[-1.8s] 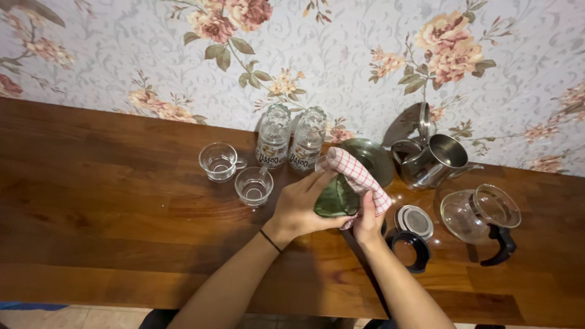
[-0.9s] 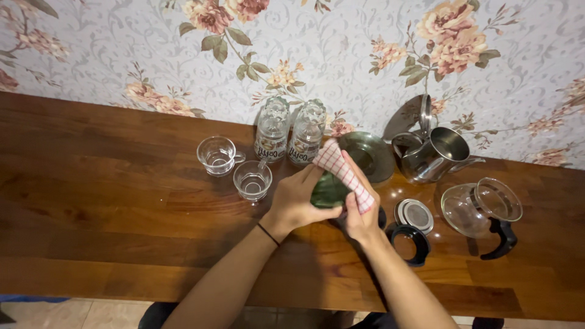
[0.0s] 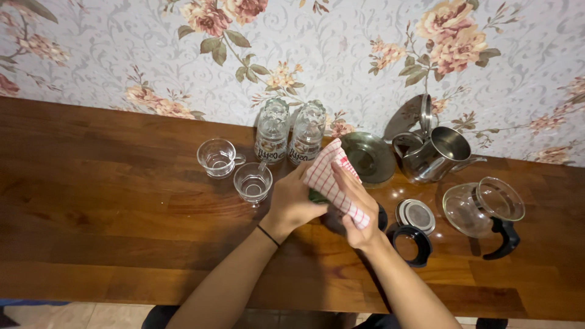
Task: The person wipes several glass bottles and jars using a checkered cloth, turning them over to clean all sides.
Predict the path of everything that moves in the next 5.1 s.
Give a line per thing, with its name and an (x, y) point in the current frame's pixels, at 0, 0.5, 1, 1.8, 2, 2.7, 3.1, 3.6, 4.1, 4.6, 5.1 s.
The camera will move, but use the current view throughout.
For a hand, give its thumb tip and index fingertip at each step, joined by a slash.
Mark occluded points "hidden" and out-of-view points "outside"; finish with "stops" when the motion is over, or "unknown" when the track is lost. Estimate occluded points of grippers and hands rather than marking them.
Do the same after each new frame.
green drinking glass: (320, 192) (321, 193) (324, 194) (321, 195) (325, 192) (336, 198) (338, 196) (335, 201) (332, 192) stops
red and white checkered cloth: (333, 182) (334, 180) (338, 178) (338, 185) (339, 177) (354, 173) (354, 169) (351, 180) (352, 169) (355, 171) (355, 172)
left hand: (330, 204)/(328, 166) (335, 205)/(326, 164) (339, 209)/(327, 169) (336, 209)/(328, 166) (338, 208)/(327, 169) (347, 218)/(335, 168) stops
right hand: (344, 213)/(337, 173) (345, 211)/(339, 171) (344, 204)/(342, 169) (345, 211)/(340, 176) (347, 203)/(342, 167) (364, 185)/(353, 170) (369, 188)/(354, 167) (376, 201)/(347, 166) (404, 167)/(401, 146) (391, 174)/(405, 166) (413, 185)/(412, 185)

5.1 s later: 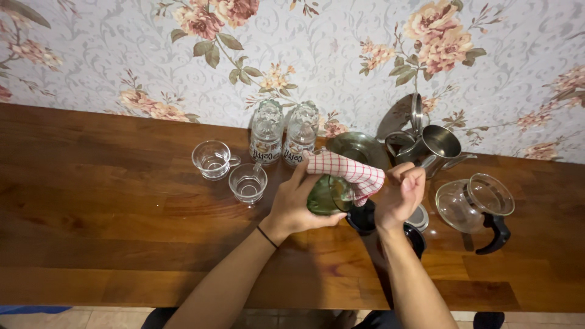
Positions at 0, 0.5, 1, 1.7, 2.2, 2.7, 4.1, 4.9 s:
green drinking glass: (329, 194) (330, 194) (331, 195) (329, 189) (340, 207) (320, 176) (339, 207) (332, 200)
red and white checkered cloth: (349, 172) (351, 173) (348, 173) (347, 170) (368, 189) (332, 151) (358, 188) (352, 174)
left hand: (342, 216)/(327, 168) (343, 218)/(328, 168) (344, 219)/(330, 169) (342, 212)/(327, 166) (349, 234)/(339, 182) (338, 193)/(309, 153) (345, 231)/(338, 182) (342, 221)/(330, 171)
right hand: (406, 183)/(405, 183) (421, 184)/(402, 192) (395, 194)/(365, 145) (411, 189)/(354, 151) (430, 182)/(371, 140) (411, 199)/(351, 151) (397, 194)/(342, 163) (350, 185)/(384, 142)

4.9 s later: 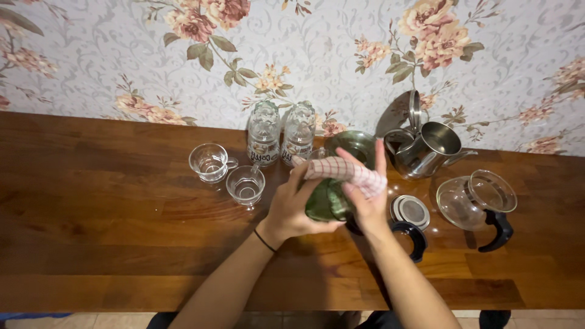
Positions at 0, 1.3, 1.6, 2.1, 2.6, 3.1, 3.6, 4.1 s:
red and white checkered cloth: (348, 173) (338, 176) (334, 181) stops
left hand: (340, 221)/(326, 171) (335, 209)/(321, 174) (335, 208)/(324, 175) (333, 209)/(317, 163) (333, 207)/(318, 164) (337, 210)/(321, 168) (336, 212)/(324, 174) (335, 210)/(324, 163)
right hand: (347, 185)/(380, 140) (343, 195)/(340, 161) (345, 213)/(331, 172) (337, 197)/(333, 166) stops

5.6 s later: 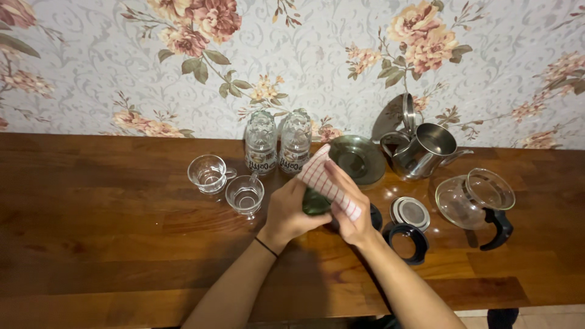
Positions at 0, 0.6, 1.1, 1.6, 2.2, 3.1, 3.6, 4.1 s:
red and white checkered cloth: (326, 181) (343, 178) (351, 172) (327, 182) (330, 183) (323, 190) (331, 184) (326, 185)
right hand: (333, 202)/(328, 173) (361, 193)/(339, 170) (370, 177)/(350, 162) (338, 205)/(329, 170) (328, 201)/(330, 172) (330, 215)/(326, 183) (336, 204)/(331, 175) (333, 209)/(329, 178)

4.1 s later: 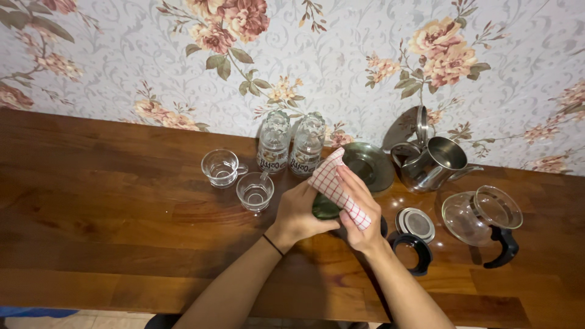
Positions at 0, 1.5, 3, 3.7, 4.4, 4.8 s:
red and white checkered cloth: (336, 186) (335, 191) (367, 178) (362, 174) (332, 189) (348, 188)
right hand: (342, 210)/(339, 179) (343, 218)/(337, 183) (391, 203)/(386, 150) (374, 188)/(357, 163) (333, 208)/(344, 173) (360, 208)/(348, 176)

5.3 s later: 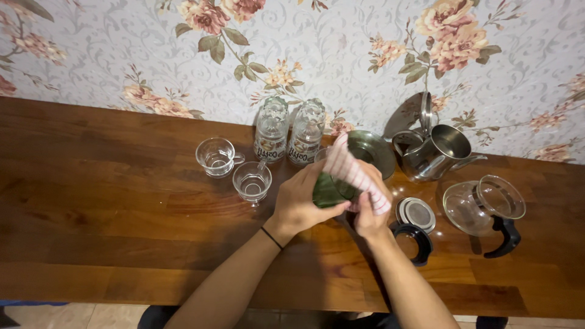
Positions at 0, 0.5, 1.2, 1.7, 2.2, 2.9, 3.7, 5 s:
green drinking glass: (333, 189) (324, 193) (322, 192) (320, 186) (317, 180) (307, 169) (297, 157) (311, 182)
red and white checkered cloth: (355, 174) (338, 180) (333, 178) (331, 188) (350, 176) (327, 186) (299, 186) (330, 181)
left hand: (346, 205)/(328, 160) (341, 204)/(332, 169) (336, 204)/(324, 163) (335, 204)/(330, 166) (334, 204)/(313, 152) (337, 194)/(327, 159) (282, 161)/(287, 140) (303, 168)/(306, 149)
right hand: (362, 194)/(354, 167) (345, 205)/(339, 170) (340, 204)/(332, 167) (337, 215)/(332, 184) (355, 185)/(345, 162) (335, 224)/(323, 191) (286, 233)/(297, 187) (322, 215)/(348, 161)

